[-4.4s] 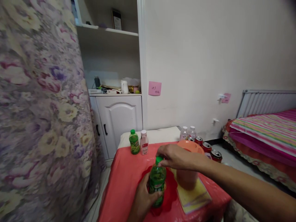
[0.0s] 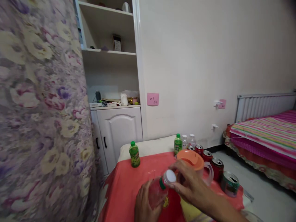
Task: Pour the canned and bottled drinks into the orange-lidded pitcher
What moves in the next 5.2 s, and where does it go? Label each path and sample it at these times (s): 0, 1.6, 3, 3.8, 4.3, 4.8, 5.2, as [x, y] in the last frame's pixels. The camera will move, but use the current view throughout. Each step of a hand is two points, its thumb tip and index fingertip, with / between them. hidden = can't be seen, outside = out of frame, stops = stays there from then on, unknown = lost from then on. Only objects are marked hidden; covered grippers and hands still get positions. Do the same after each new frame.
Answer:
clear plastic bottle with red label: [158, 192] outside [157, 202] [154, 194] [157, 193] [160, 194] [160, 194]
white bottle cap: [170, 176] [199, 215] [198, 215] [217, 199] [219, 203] stops
orange-lidded pitcher: [191, 167] [191, 167] [191, 167] [191, 167] [191, 167] [191, 167] [186, 175]
left hand: [159, 197]/[153, 181] outside/[168, 203] [162, 207]/[154, 187] [162, 198]/[152, 184] [165, 200]/[155, 184] [164, 205]/[157, 184] [163, 205]/[155, 184]
right hand: [172, 184]/[170, 173] outside/[192, 205] [199, 219]/[193, 205] [218, 203]/[216, 194] [217, 174]/[215, 169] [208, 164]/[210, 173] [199, 158]/[202, 168]

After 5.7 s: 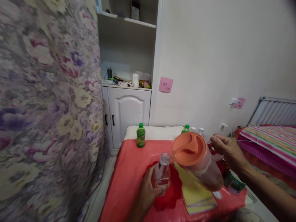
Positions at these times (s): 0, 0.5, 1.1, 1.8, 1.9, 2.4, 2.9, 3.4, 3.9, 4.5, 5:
orange-lidded pitcher: [198, 160] [199, 154] [200, 153] [201, 151] [201, 152] [203, 150] stops
left hand: [165, 186]/[160, 165] [165, 188]/[161, 166] [164, 191]/[162, 167] stops
right hand: [209, 137]/[215, 149] [202, 132]/[209, 141] [198, 132]/[208, 139] [196, 131]/[208, 136] [196, 131]/[207, 136] [197, 129]/[211, 135] stops

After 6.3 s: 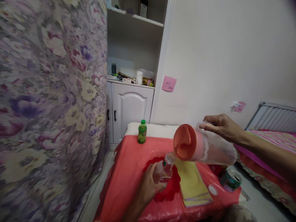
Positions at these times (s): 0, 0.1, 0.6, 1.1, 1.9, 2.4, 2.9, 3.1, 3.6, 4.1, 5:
clear plastic bottle with red label: [164, 171] [164, 171] [163, 171] [160, 169] [159, 168] [158, 166] [161, 168] [161, 169] [163, 172] stops
white bottle cap: [213, 190] [213, 190] [213, 190] [213, 190] [213, 190] [213, 185] [216, 189] [205, 192] [177, 163] [180, 156] [173, 155]
orange-lidded pitcher: [204, 146] [204, 146] [200, 151] [196, 154] [197, 158] stops
left hand: [164, 184]/[162, 164] [164, 184]/[162, 164] [164, 184]/[162, 163] [164, 179]/[159, 160] [164, 177]/[157, 161] [163, 173]/[155, 159] [165, 176]/[157, 161] [165, 178]/[157, 161] [165, 183]/[160, 163] [165, 184]/[162, 164] [167, 185]/[163, 164]
right hand: [199, 126]/[211, 131] [199, 126]/[211, 131] [199, 129]/[207, 136] [206, 132]/[211, 142] [217, 155]/[214, 164] [213, 184]/[212, 178] [213, 191]/[213, 187] [204, 197]/[200, 187] [178, 170]/[175, 159] [176, 163]/[176, 151] [177, 160]/[165, 154]

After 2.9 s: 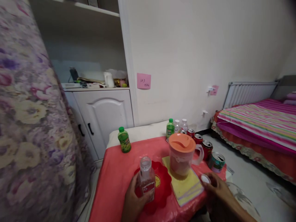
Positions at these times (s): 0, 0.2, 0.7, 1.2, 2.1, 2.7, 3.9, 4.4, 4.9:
clear plastic bottle with red label: [147, 179] [147, 180] [149, 184] stops
white bottle cap: [205, 179] [195, 189] [160, 172] [160, 164] [152, 166] [151, 165] [149, 166] stops
left hand: [151, 188]/[143, 172] [152, 191]/[143, 172] [153, 197]/[146, 175] [153, 198]/[147, 174] [155, 198]/[148, 174] [153, 198]/[147, 175] [152, 199]/[146, 175] [152, 198]/[147, 174] [152, 194]/[145, 173]
right hand: [203, 182]/[203, 177] [194, 195]/[190, 184] [163, 178]/[158, 167] [158, 172]/[156, 159] [158, 170]/[143, 168] [153, 173]/[146, 167] [151, 174]/[146, 162] [149, 175]/[148, 161] [148, 175]/[145, 160]

